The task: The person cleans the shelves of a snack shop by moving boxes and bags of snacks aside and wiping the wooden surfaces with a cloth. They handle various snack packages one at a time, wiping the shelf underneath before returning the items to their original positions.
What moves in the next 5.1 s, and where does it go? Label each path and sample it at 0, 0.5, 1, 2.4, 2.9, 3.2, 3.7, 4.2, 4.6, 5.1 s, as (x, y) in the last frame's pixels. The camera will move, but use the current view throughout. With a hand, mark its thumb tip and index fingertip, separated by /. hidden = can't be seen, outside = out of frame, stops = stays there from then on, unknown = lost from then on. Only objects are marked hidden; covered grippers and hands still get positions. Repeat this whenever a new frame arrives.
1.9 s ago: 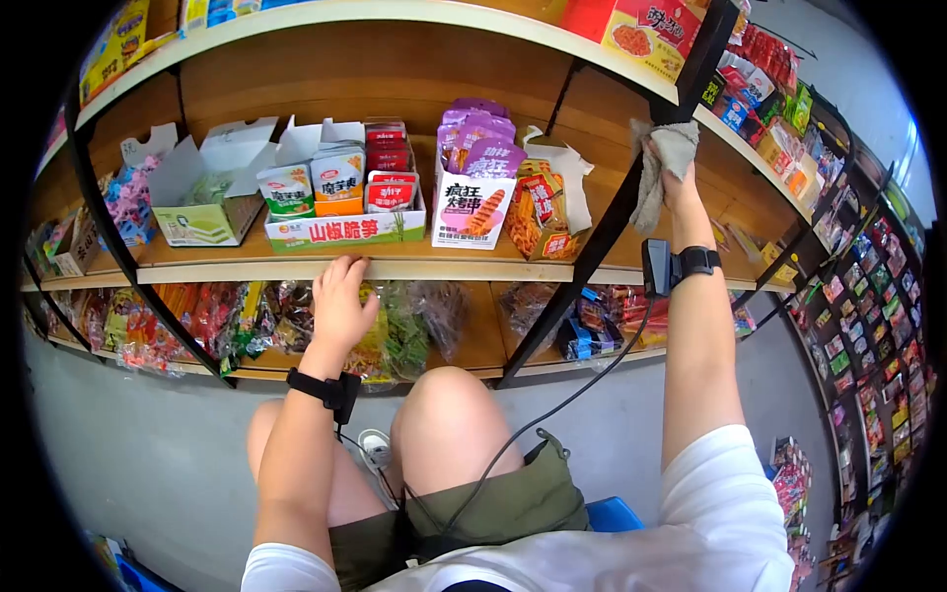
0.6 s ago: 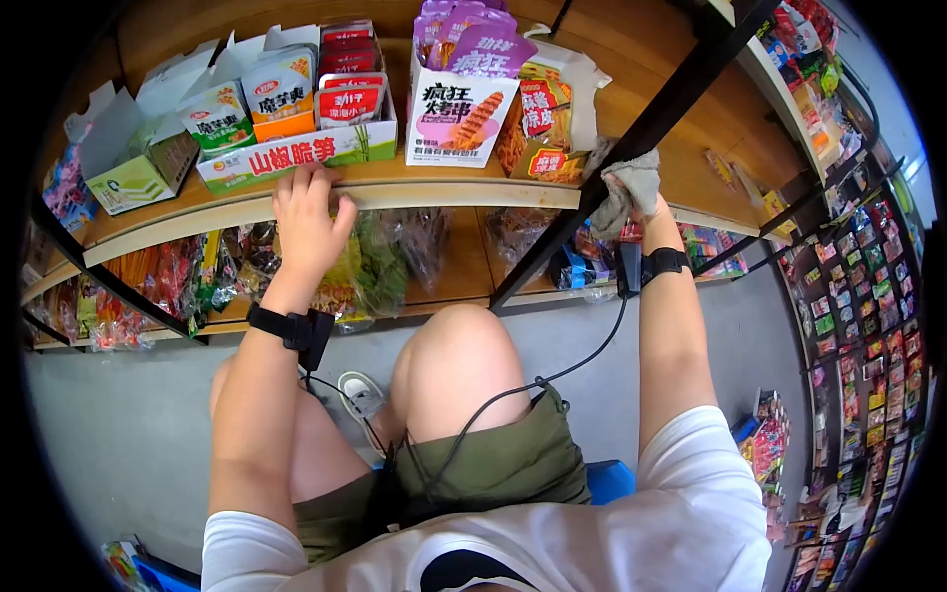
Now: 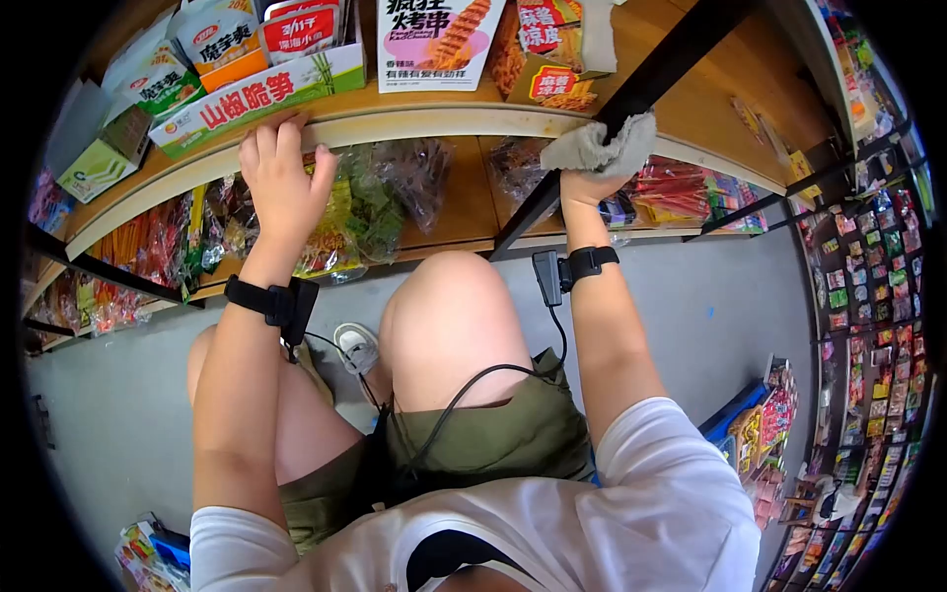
gray cleaning cloth: (599, 147) (588, 178) (535, 221) (645, 185) (525, 138) (396, 157) (314, 128) (295, 161) (184, 187) (141, 215)
left hand: (318, 148)/(304, 116) (319, 163)/(306, 114) (324, 170)/(319, 110) (320, 183)/(307, 115) (302, 188)/(298, 123) (295, 181)/(280, 121) (353, 217)/(349, 138) (287, 203)/(294, 145) (176, 216)/(165, 173) (133, 235)/(121, 195)
right hand: (585, 125)/(630, 116) (575, 149)/(570, 140) (533, 205)/(539, 196) (622, 172)/(641, 152) (512, 146)/(518, 123) (351, 144)/(347, 135) (322, 166)/(327, 109) (371, 151)/(391, 74) (386, 169)/(388, 98) (393, 171)/(390, 98)

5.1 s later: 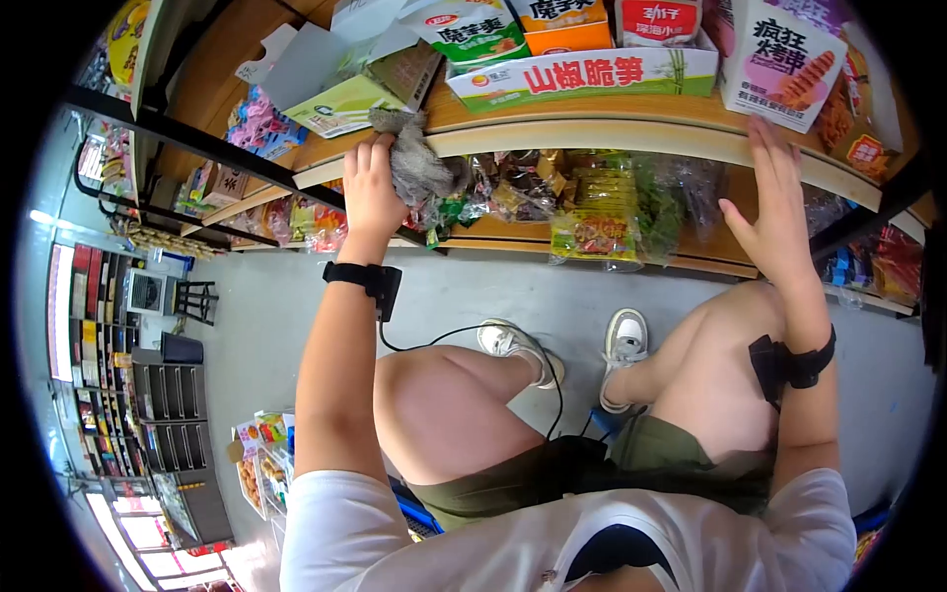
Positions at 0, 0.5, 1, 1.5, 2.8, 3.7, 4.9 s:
gray cleaning cloth: (416, 163) (321, 194) (321, 186) (371, 172) (505, 382) (631, 294) (569, 275)
left hand: (402, 180)/(389, 138) (310, 209)/(289, 185) (320, 200)/(301, 165) (370, 196)/(345, 168) (547, 334)/(506, 243) (476, 253)/(501, 233) (562, 246)/(560, 240)
right hand: (737, 199)/(751, 125) (740, 200)/(754, 126) (721, 202)/(742, 119) (724, 198)/(742, 122) (573, 333)/(573, 256) (701, 219)/(672, 210) (576, 326)/(576, 260)

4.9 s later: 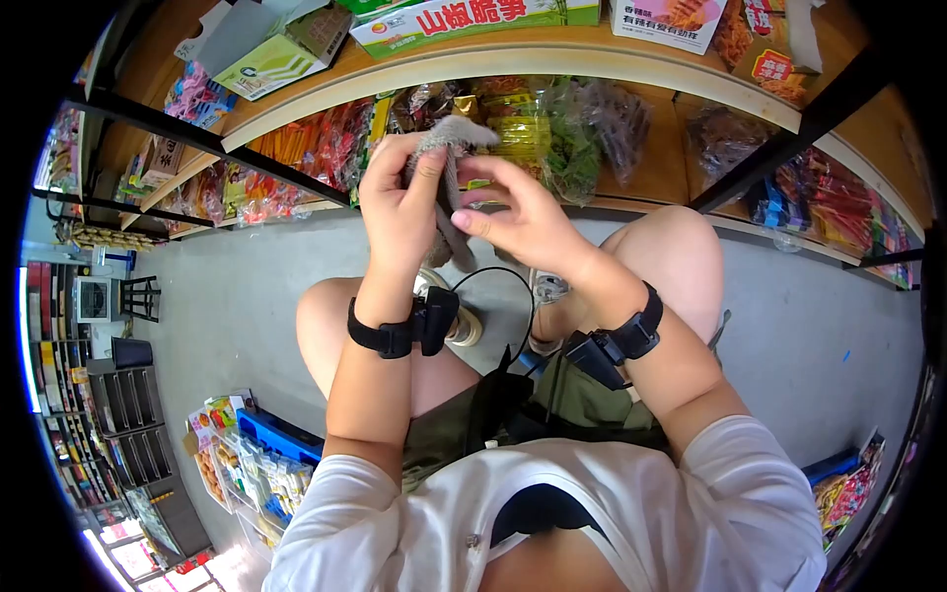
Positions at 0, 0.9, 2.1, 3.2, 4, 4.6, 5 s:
gray cleaning cloth: (448, 178) (462, 208) (500, 203) (800, 110) (753, 124) (783, 141) (799, 145)
left hand: (439, 150)/(439, 147) (399, 130)/(395, 142) (489, 175)/(467, 128) (783, 96)/(796, 94) (780, 98)/(803, 79) (804, 111)/(802, 88) (816, 124)/(820, 88)
right hand: (457, 222)/(458, 167) (472, 169)/(470, 160) (529, 146)/(528, 149) (807, 125)/(810, 111) (803, 113)/(805, 102) (811, 141)/(835, 147) (776, 145)/(800, 155)

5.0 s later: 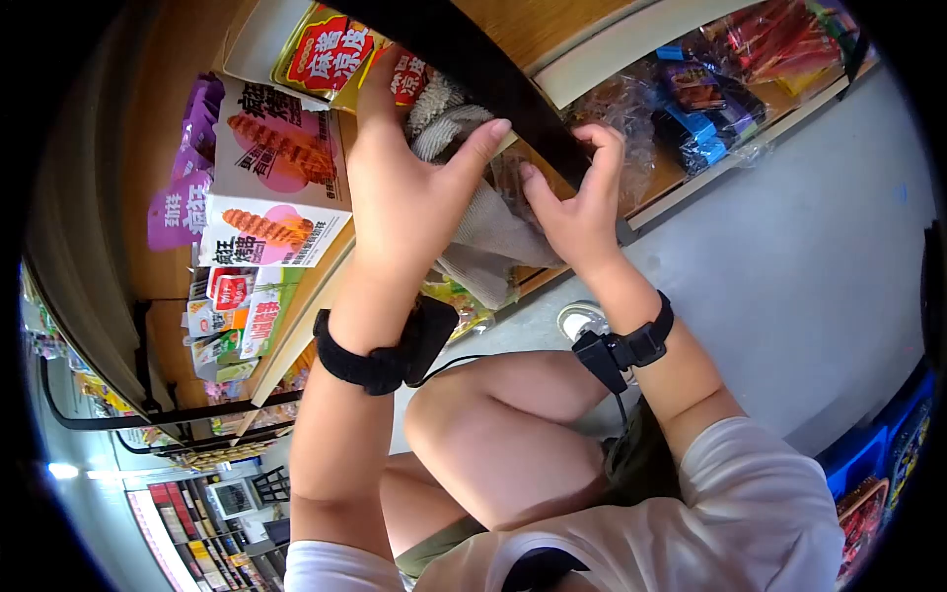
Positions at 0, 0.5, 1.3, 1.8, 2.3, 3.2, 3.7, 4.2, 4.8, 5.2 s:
gray cleaning cloth: (476, 200) (449, 208) (450, 209) (455, 236) (456, 240) (441, 271) (393, 332) (383, 334) (320, 379) (303, 386)
left hand: (481, 113)/(420, 62) (463, 116)/(444, 91) (468, 115)/(451, 81) (439, 113)/(417, 101) (457, 129)/(435, 111) (403, 192)/(389, 178) (361, 258)/(348, 239) (347, 269)/(337, 265) (286, 339)/(277, 326) (279, 354)/(272, 343)
right hand: (528, 166)/(574, 131) (534, 175)/(567, 122) (541, 177)/(564, 124) (540, 176)/(559, 121) (546, 177)/(559, 126) (547, 179)/(561, 131) (523, 163)/(561, 122) (528, 158)/(568, 128) (545, 154)/(585, 113) (554, 151)/(594, 119)

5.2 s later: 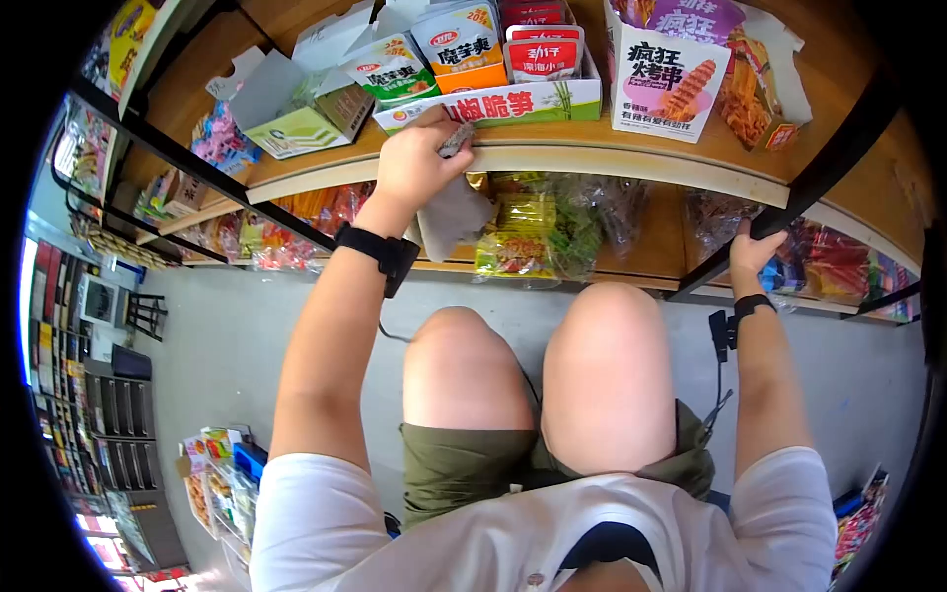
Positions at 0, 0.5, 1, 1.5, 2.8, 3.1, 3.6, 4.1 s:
gray cleaning cloth: (448, 204) (409, 205) (332, 214) (282, 229) (456, 216) (358, 212) (290, 225) (315, 223)
left hand: (468, 151)/(457, 135) (396, 157)/(386, 145) (309, 168)/(300, 163) (262, 183)/(255, 182) (451, 157)/(440, 145) (330, 170)/(320, 169) (254, 184)/(247, 176) (278, 174)/(272, 168)

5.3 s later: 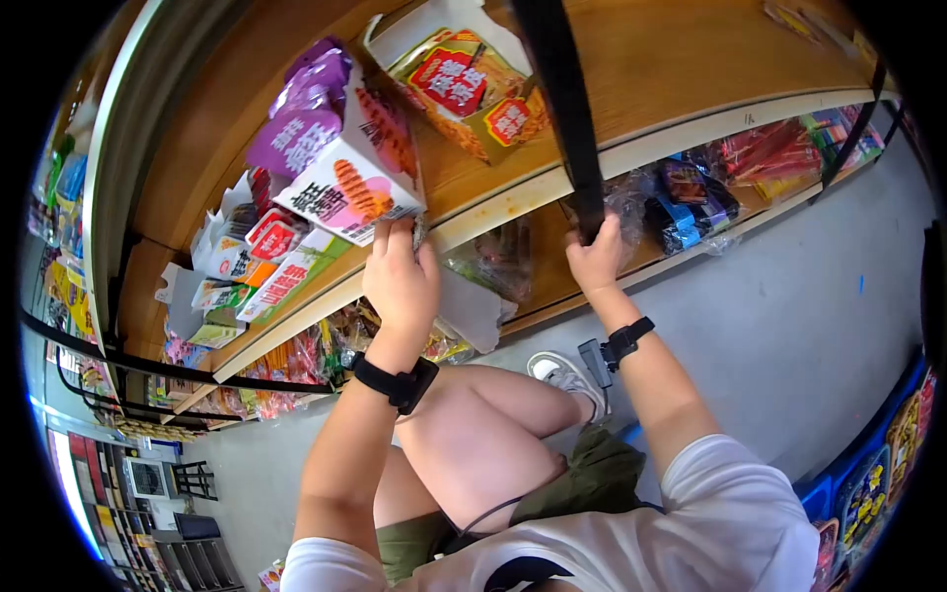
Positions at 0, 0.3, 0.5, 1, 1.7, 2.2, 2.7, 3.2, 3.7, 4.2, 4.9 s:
gray cleaning cloth: (463, 300) (525, 268) (564, 249) (547, 266) (630, 303) (630, 292) (615, 292) (634, 285) (659, 310) (627, 292) (583, 362)
left hand: (421, 243)/(409, 219) (496, 197)/(484, 179) (535, 170)/(521, 154) (482, 212)/(501, 203) (628, 295)/(626, 282) (608, 254)/(615, 253) (590, 263)/(594, 248) (589, 280)/(612, 247) (641, 334)/(652, 323) (632, 298)/(616, 268) (557, 350)/(560, 340)
right hand: (572, 233)/(596, 205) (571, 233)/(594, 208) (572, 232)/(596, 203) (589, 256)/(605, 218) (647, 347)/(646, 312) (665, 313)/(644, 282) (639, 306)/(636, 292) (664, 327)/(665, 320) (681, 311)/(678, 309) (635, 344)/(638, 313) (615, 300)/(616, 292)

